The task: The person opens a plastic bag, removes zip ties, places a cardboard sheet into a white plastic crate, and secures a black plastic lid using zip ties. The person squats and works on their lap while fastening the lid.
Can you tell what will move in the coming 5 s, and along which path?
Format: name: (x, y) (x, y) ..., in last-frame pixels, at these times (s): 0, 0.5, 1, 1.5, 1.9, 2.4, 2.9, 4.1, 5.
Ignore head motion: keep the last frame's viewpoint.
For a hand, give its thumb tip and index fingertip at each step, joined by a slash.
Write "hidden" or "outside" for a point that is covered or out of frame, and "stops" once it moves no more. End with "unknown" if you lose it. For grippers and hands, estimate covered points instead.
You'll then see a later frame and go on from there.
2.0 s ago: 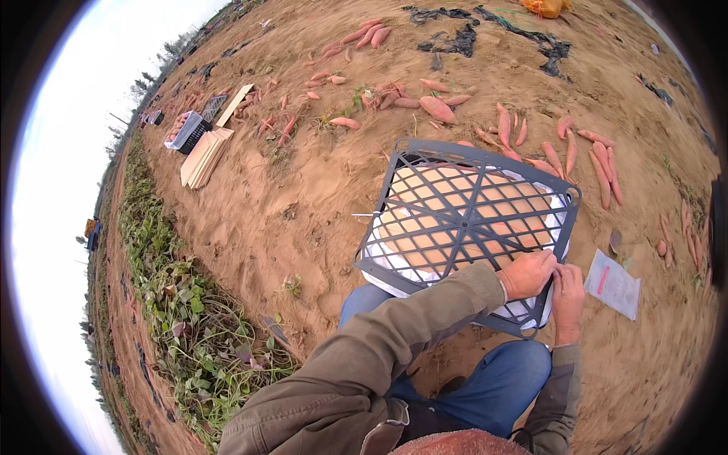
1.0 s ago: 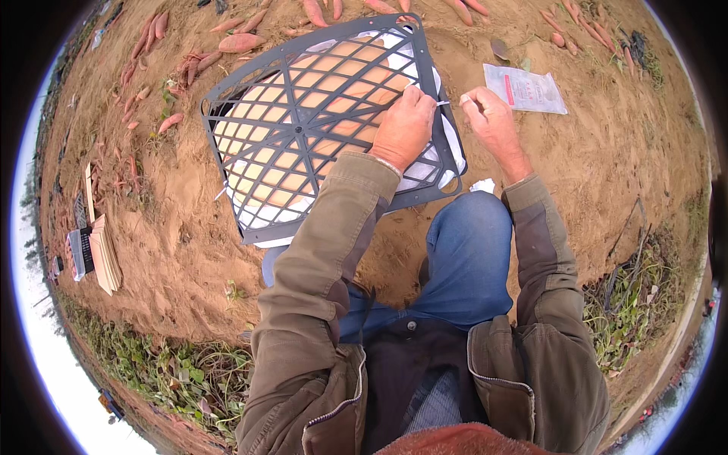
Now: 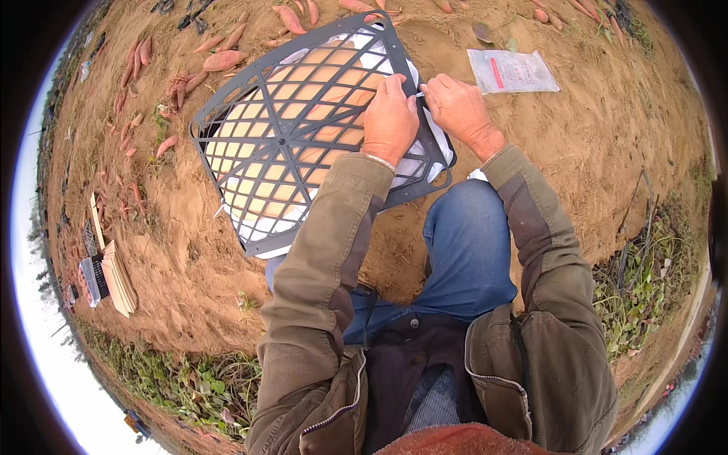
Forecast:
left hand: (412, 99)/(400, 81) (413, 97)/(401, 84) (419, 97)/(407, 81) (421, 101)/(411, 76) (431, 106)/(421, 81) (386, 199)/(393, 176) (386, 195)/(393, 175) (382, 202)/(391, 178) (355, 177)/(345, 156)
right hand: (427, 92)/(435, 94) (417, 95)/(428, 99) (426, 90)/(437, 92) (421, 87)/(429, 96) (431, 85)/(439, 94) (443, 77)/(449, 84) (440, 79)/(450, 89) (439, 80)/(444, 98) (478, 207)/(494, 191)

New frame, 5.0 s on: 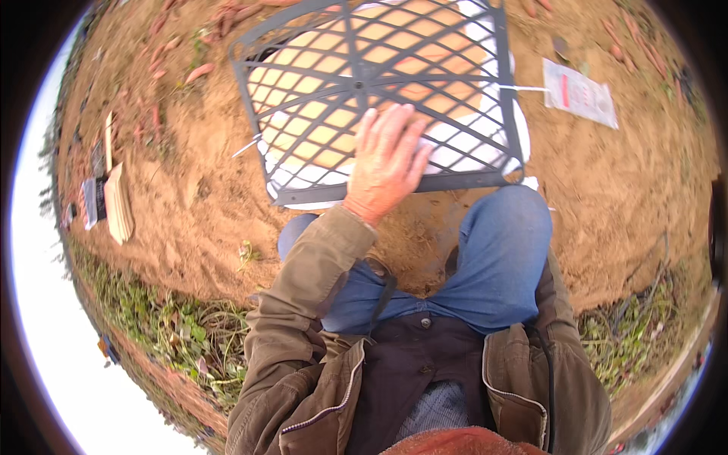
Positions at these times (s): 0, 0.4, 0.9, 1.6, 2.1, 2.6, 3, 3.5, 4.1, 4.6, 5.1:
bundle of white zip ties: (530, 183) (552, 169) (517, 89) (525, 101) (543, 115) (552, 124) (552, 131) (529, 114) (581, 185) hidden (390, 293)
left hand: (423, 149)/(420, 123) (438, 146)/(429, 120) (270, 115)/(232, 118) (278, 134)/(275, 135) (276, 139)/(273, 140) (277, 148)/(272, 143) (280, 150)/(271, 145) (283, 141)/(274, 140) unknown
right hand: (514, 214)/(532, 203) (554, 185)/(567, 177) (526, 112)/(534, 95) (536, 128)/(546, 104) (546, 148)/(555, 132) (540, 156)/(549, 144) (539, 160)/(547, 151) (530, 140)/(540, 131) (574, 206)/(574, 157) (588, 257)/(594, 185) (520, 262)/(541, 229)

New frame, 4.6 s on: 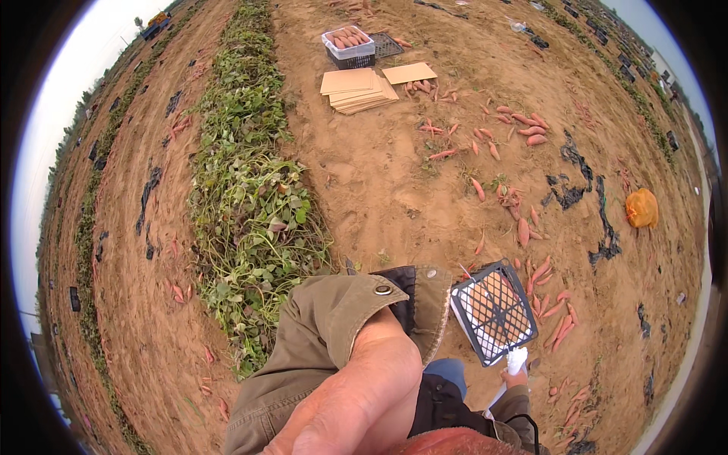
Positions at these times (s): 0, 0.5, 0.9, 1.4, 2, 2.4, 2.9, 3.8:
bundle of white zip ties: (515, 362) (503, 353) (495, 298) (470, 220) (426, 144) (391, 106) (365, 79) (318, 54)
right hand: (499, 374)/(507, 371) (488, 368)/(492, 369) (483, 316)/(489, 315) (471, 236)/(477, 234) (423, 157)/(430, 158) (391, 114)/(397, 114) (361, 85)/(368, 86) (314, 55)/(321, 58)

